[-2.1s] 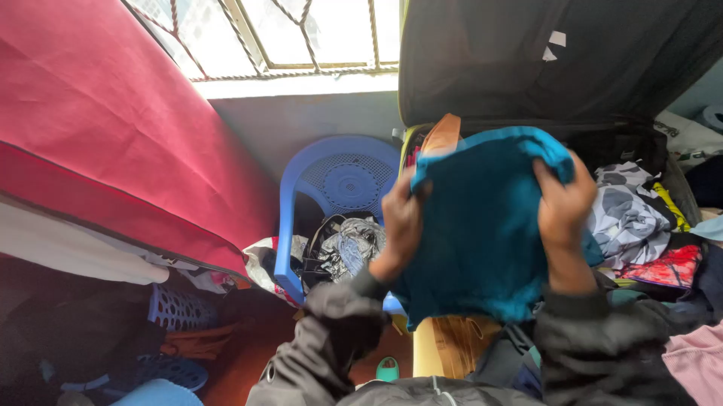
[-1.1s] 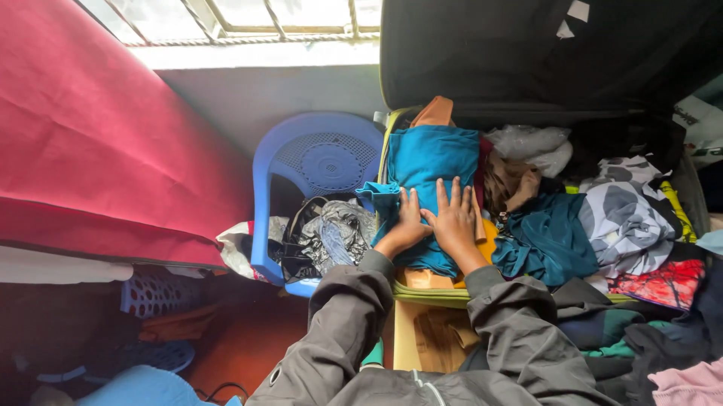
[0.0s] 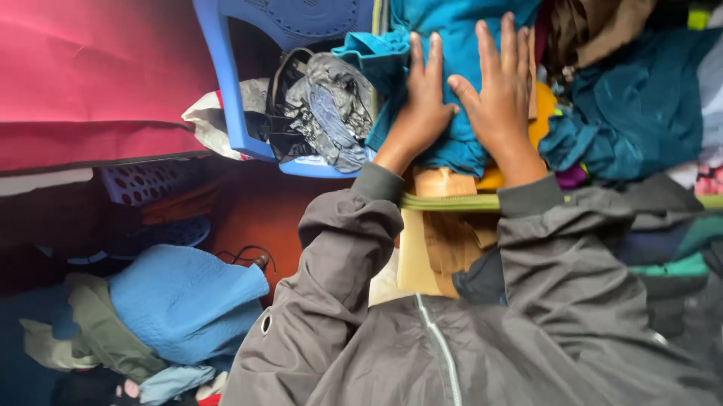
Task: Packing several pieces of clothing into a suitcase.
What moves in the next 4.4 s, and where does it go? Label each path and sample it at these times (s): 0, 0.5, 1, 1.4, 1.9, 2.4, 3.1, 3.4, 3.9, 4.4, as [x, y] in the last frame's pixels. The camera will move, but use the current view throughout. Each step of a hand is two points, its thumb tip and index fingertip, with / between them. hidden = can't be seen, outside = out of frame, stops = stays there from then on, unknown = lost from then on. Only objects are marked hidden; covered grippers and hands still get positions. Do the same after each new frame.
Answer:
turquoise T-shirt: [454, 62] [475, 18] [473, 13] [482, 4] outside stops
brown garment: [593, 28] outside outside outside outside stops
left hand: [456, 102]/[431, 31] [455, 106]/[425, 27] [447, 111]/[420, 32] [451, 108]/[423, 28] [543, 80]/[552, 52] [540, 81]/[537, 59] stops
right hand: [455, 78]/[489, 23] [566, 14]/outside outside outside outside [570, 30]/[580, 8] [570, 35]/[566, 30] [566, 41]/[563, 37] outside outside

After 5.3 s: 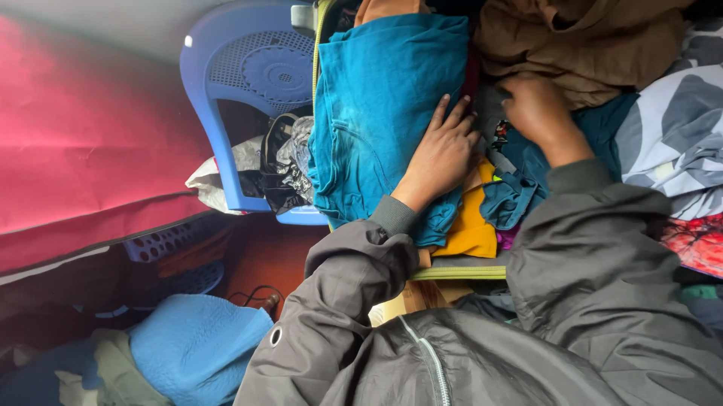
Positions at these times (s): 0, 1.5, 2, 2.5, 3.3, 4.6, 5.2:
light grey garment: [490, 107] [605, 85] [622, 115] [636, 140] [381, 200] [422, 113] [412, 97]
dark teal garment: [525, 171] [525, 171] [539, 166] [536, 172] stops
left hand: [477, 156]/[476, 135] [509, 185]/[504, 145] [630, 189]/[619, 122] [642, 200]/[643, 173] [341, 238]/[359, 204] [418, 84]/[369, 38] [423, 87]/[383, 39]
right hand: [505, 101]/[502, 84] [668, 34]/[674, 36] unknown

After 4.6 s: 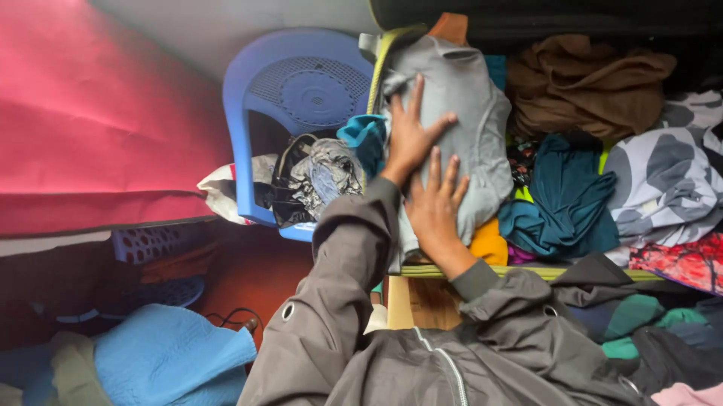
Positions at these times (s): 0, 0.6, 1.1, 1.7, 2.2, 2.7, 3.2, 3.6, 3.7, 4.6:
light grey garment: [452, 141] [445, 127] [443, 136] [421, 116] stops
dark teal garment: [565, 197] [565, 197] [560, 188] [499, 262] [508, 327] outside outside outside [269, 405] [179, 382]
left hand: [454, 114]/[415, 71] [455, 119]/[428, 73] [461, 172]/[447, 119] [471, 189]/[485, 161] [445, 273]/[475, 160] [286, 359]/[295, 237] [185, 356]/[191, 293] [223, 289]/[219, 248] [234, 281]/[241, 250] [186, 311]/[195, 292]
right hand: [408, 195]/[414, 168] [422, 195]/[425, 172] [563, 185]/[588, 176] [472, 261]/[513, 207] [491, 239]/[521, 186] [475, 213]/[467, 200] [405, 266]/[386, 250] [462, 263]/[454, 241] [458, 268]/[457, 240] [337, 250]/[323, 250]

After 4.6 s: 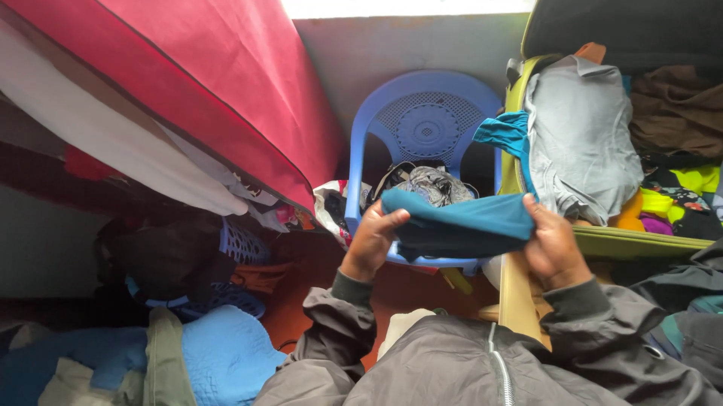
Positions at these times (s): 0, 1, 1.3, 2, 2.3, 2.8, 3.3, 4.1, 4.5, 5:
dark teal garment: [461, 223] [390, 229] [432, 211] [422, 221] [417, 194] [431, 243] [431, 229] [430, 194] [426, 180] [448, 193]
left hand: [406, 215]/[412, 204] [297, 176]/[295, 176] [341, 194]/[307, 191] [395, 207]/[419, 180] [341, 196]/[348, 164] [342, 219]/[356, 216] [338, 222]/[352, 221] [277, 180]/[281, 180] [258, 173]/[258, 182] [268, 161]/[272, 163]
right hand: [530, 197]/[512, 200] [476, 207]/[464, 211] [515, 167]/[487, 166] [473, 217]/[459, 219] [510, 182]/[493, 178] [533, 171]/[527, 177] [512, 164]/[501, 168] [576, 117]/[568, 123] [586, 113]/[576, 118] [590, 89]/[586, 97]

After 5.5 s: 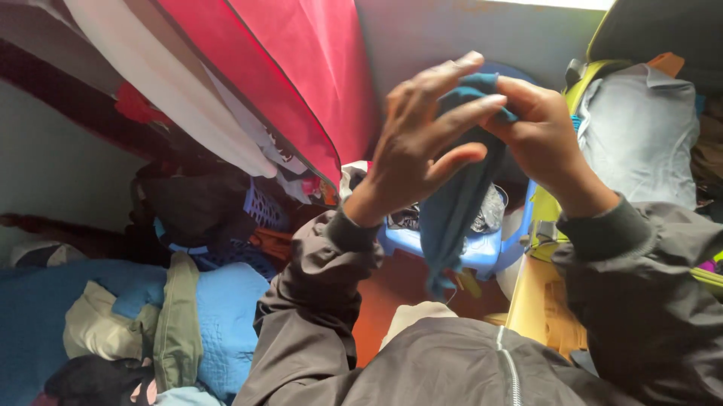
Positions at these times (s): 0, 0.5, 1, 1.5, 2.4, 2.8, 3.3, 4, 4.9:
dark teal garment: [463, 175] [481, 174] [471, 225] [475, 148] [499, 272] [680, 276] outside [659, 175] [675, 169]
left hand: [485, 158]/[488, 95] [411, 176]/[421, 169] [407, 216]/[407, 207] [381, 160]/[410, 163] [453, 262]/[458, 254] [565, 243]/[577, 225] [699, 75]/[696, 41] [685, 159]/[651, 111] [680, 164]/[641, 129]
right hand: [482, 119]/[473, 98] [543, 140]/[528, 117] [563, 192]/[552, 181] [603, 131]/[564, 116] [547, 280]/[539, 274] outside outside [605, 202]/[627, 178] [611, 193]/[638, 165]

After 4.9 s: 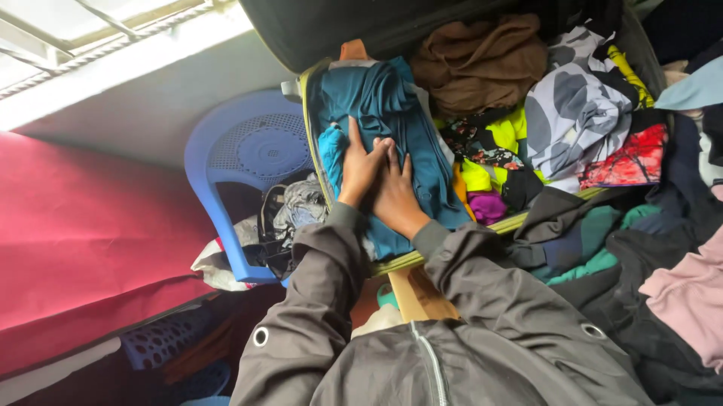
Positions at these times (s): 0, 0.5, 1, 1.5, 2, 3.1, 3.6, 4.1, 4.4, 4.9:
dark teal garment: [395, 147] [391, 164] [381, 149] stops
black garment with patterned trim: [522, 188] [511, 195] [565, 222] [527, 188] [493, 209] [492, 206] [492, 206] [496, 205] [497, 203] [496, 199]
bundle of grey-spotted, red and yellow clothes: [584, 115] [584, 115] [584, 115] [584, 115] [584, 115] [575, 136] [571, 142] [566, 132] [563, 125] [566, 125]
left hand: [392, 145]/[354, 124] [393, 155]/[345, 124] [492, 219]/[489, 149] [486, 199]/[483, 185] [480, 250]/[486, 235] [477, 250]/[485, 233] [477, 247]/[484, 231] [482, 245]/[488, 228] stops
right hand: [367, 197]/[368, 163] [507, 173]/[518, 174] [683, 236]/[675, 255] [581, 164]/[591, 158] [522, 183]/[534, 172] [620, 164]/[652, 151] [610, 152]/[634, 154] unknown

